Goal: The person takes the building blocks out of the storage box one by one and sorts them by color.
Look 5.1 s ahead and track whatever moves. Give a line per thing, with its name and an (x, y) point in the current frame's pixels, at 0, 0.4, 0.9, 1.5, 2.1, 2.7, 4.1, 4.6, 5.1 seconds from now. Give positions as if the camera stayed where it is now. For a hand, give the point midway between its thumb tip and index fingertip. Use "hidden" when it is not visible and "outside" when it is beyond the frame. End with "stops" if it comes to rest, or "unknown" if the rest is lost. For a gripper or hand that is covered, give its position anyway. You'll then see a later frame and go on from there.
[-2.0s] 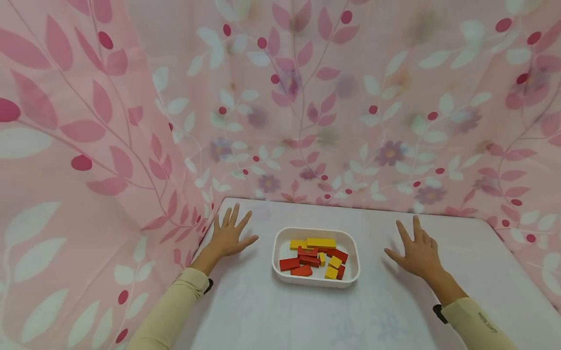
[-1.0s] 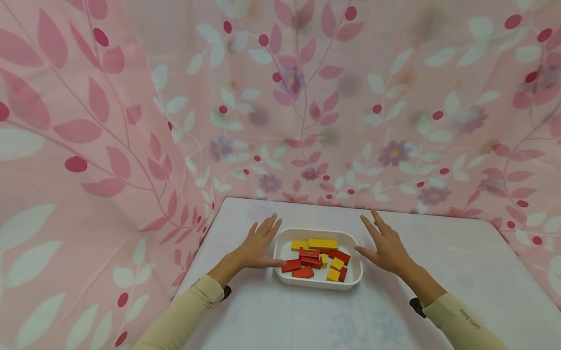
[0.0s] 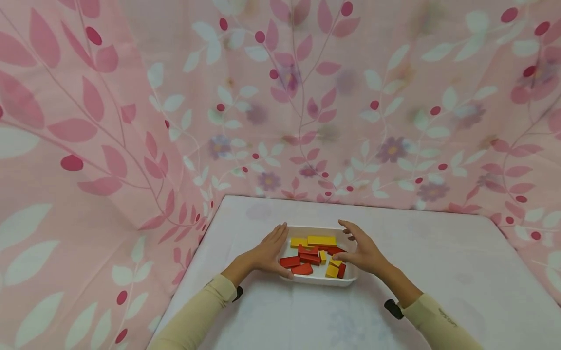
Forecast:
small yellow block: (323, 257) (323, 257) (323, 257) (323, 257) (324, 255) (324, 253) (324, 240) (329, 238) (351, 230)
right hand: (333, 240) (322, 247) (317, 250) (315, 256) (317, 260) (317, 256) (320, 243) (328, 241) (349, 233)

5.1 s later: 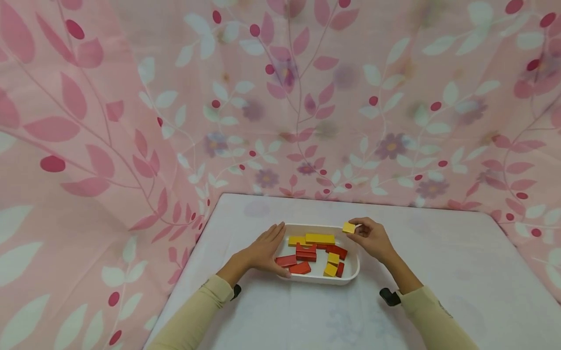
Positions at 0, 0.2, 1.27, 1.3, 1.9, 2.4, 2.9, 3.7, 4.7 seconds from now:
small yellow block: (349, 228) (355, 228) (363, 234) (362, 234) (358, 238) stops
right hand: (347, 231) (353, 231) (362, 235) (362, 235) (356, 241) stops

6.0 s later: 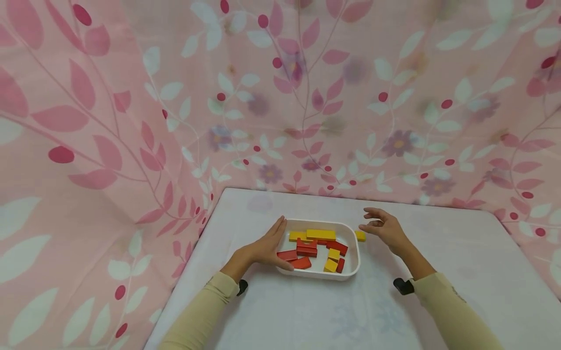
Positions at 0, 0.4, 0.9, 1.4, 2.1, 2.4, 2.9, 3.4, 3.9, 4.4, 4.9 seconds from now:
right hand: (360, 218) (349, 220) (334, 225) (325, 231) (315, 235) (315, 235) (317, 237) (317, 239) (316, 242) (317, 239) (314, 238)

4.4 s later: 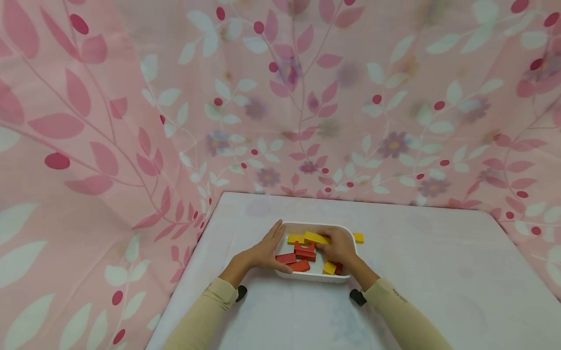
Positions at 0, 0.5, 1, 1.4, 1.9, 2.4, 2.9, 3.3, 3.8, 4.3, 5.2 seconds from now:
long yellow block: (317, 238) (316, 238) (315, 239) (315, 240) (313, 240) (317, 239) (335, 235) (350, 232) (365, 231) (377, 231) (381, 241)
right hand: (315, 241) (313, 240) (312, 241) (312, 243) (310, 242) (313, 241) (330, 238) (346, 235) (362, 232) (375, 231) (379, 244)

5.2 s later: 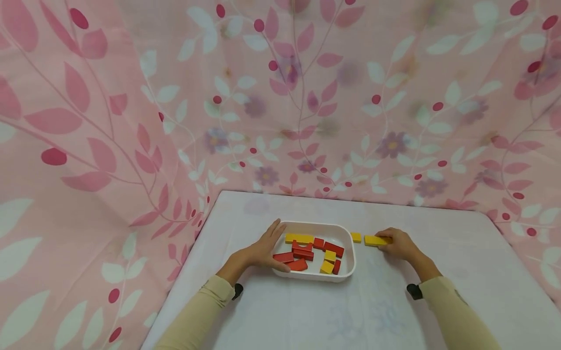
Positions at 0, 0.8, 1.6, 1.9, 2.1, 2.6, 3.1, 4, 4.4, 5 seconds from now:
right hand: (376, 243) (375, 242) (372, 242) (372, 241) (372, 241) (371, 241) (371, 241) (370, 222) (350, 216) (333, 223)

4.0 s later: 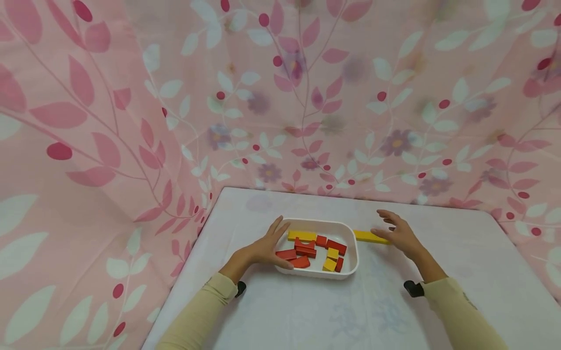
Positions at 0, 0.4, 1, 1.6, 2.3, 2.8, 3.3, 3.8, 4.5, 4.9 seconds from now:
right hand: (373, 220) (353, 214) (336, 221) (319, 230) (311, 236) (307, 236) (309, 237) (306, 239) stops

